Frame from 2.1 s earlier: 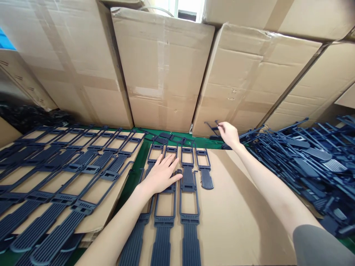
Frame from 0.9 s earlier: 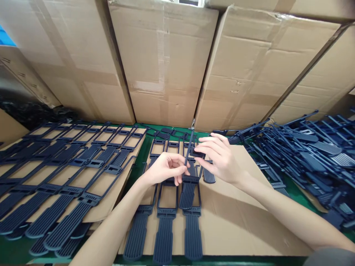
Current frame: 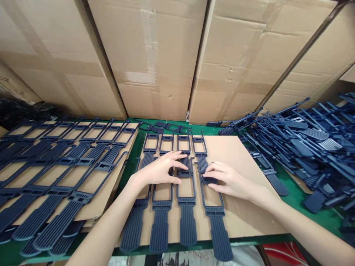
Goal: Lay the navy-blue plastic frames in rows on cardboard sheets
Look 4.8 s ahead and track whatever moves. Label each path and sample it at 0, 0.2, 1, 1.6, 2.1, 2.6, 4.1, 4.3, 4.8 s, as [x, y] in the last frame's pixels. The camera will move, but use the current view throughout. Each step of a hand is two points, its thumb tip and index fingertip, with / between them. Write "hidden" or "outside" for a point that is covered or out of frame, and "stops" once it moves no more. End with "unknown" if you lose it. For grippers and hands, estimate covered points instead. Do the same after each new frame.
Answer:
navy-blue plastic frame: [214, 205] [214, 200] [212, 200] [209, 198] stops
navy-blue plastic frame: [215, 124] [215, 124] [215, 124] [215, 124] [215, 124] [214, 126] [235, 170] [237, 173] [231, 158]
left hand: [181, 185]/[189, 172] [181, 184]/[189, 171] [181, 184]/[189, 172] [181, 185]/[188, 172] [181, 188]/[187, 173] [181, 188]/[187, 173] [181, 182]/[187, 171] [187, 176]/[192, 165] [212, 154]/[210, 142]
right hand: [211, 183]/[204, 179] [209, 180]/[203, 177] [207, 179]/[201, 177] [218, 158]/[213, 155] [220, 128]/[218, 121] [214, 128]/[215, 127] [238, 180]/[231, 173] [244, 189]/[234, 177] [222, 146]/[216, 143]

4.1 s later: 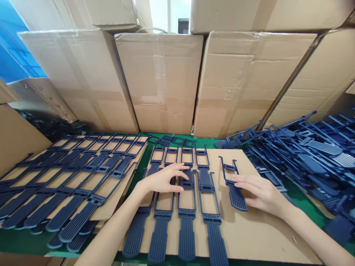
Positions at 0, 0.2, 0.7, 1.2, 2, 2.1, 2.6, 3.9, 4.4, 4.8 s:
navy-blue plastic frame: [232, 183] [237, 186] [234, 172] [232, 165] [227, 164] [227, 164] [223, 164] stops
left hand: [183, 193]/[189, 183] [188, 187]/[194, 177] [216, 167]/[214, 155] [213, 166]/[214, 155] [213, 166]/[215, 159] stops
right hand: [242, 196]/[233, 187] [250, 206]/[238, 192] [226, 159]/[221, 157] [222, 155]/[214, 149] [221, 153]/[215, 153] [221, 154]/[215, 154] [222, 155]/[218, 157] [224, 152]/[220, 148] [241, 150]/[248, 150] [241, 139]/[242, 140]

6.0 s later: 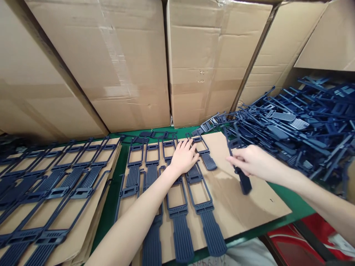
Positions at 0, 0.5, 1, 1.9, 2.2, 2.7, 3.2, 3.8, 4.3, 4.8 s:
navy-blue plastic frame: [237, 166] [232, 183] [235, 188] [231, 195] [228, 195] [226, 193] stops
left hand: [198, 154]/[196, 145] [197, 155]/[196, 144] [197, 152]/[196, 144] [197, 157]/[200, 146] [197, 158]/[201, 147] [207, 160]/[209, 151] stops
right hand: [227, 158]/[240, 169] [220, 163]/[220, 165] [228, 173]/[225, 165] [231, 179]/[230, 179] [228, 178]/[229, 181] [264, 159]/[247, 169] unknown

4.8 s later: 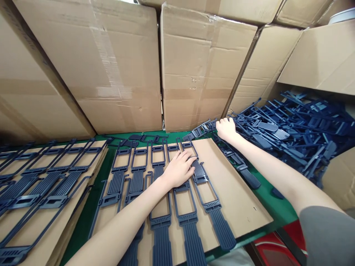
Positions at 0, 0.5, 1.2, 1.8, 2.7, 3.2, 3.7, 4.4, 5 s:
navy-blue plastic frame: [220, 126] [219, 119] [213, 102] [228, 157] [234, 156] [234, 155] [236, 157] [235, 157] outside
right hand: [220, 129]/[219, 126] [220, 120]/[218, 118] [207, 94]/[205, 97] [220, 156]/[222, 157] [223, 148]/[226, 150] [224, 147]/[227, 150] [225, 147]/[228, 150] [225, 146]/[228, 148] outside/[336, 147]

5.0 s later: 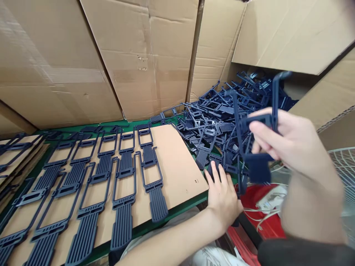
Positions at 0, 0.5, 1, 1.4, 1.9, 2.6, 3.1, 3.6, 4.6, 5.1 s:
navy-blue plastic frame: [257, 144] [273, 205] [253, 194] [241, 179] [241, 172] [232, 151] [234, 148] [238, 148] [243, 149] [242, 149]
left hand: [241, 199]/[228, 173] [242, 200]/[229, 175] [225, 182]/[226, 162] [221, 168]/[221, 148] [220, 165]/[221, 147] [218, 165]/[214, 145] [216, 168]/[217, 147] [218, 171]/[212, 143] unknown
right hand: [248, 124]/[243, 120] [247, 184]/[246, 185] [243, 171]/[239, 174] [240, 162]/[233, 159] [240, 156]/[235, 153] [229, 134]/[226, 133] [229, 135]/[228, 136] [239, 139]/[233, 140] [243, 141]/[238, 141] [243, 142]/[236, 143]

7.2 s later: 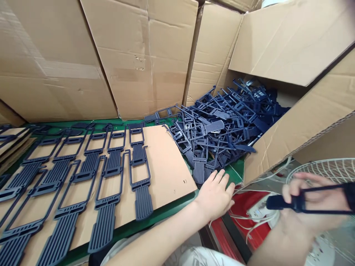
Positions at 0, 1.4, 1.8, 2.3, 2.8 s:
navy-blue plastic frame: [322, 200] [235, 179] [162, 144] [157, 145] [154, 145]
left hand: [236, 203]/[233, 185] [95, 199]/[122, 191] [136, 155]/[140, 138] [134, 165]/[139, 144] [135, 165]/[140, 145]
right hand: [340, 190]/[297, 178] [225, 156]/[224, 157] [157, 130]/[155, 122] [163, 132]/[159, 132] [154, 149]/[151, 146]

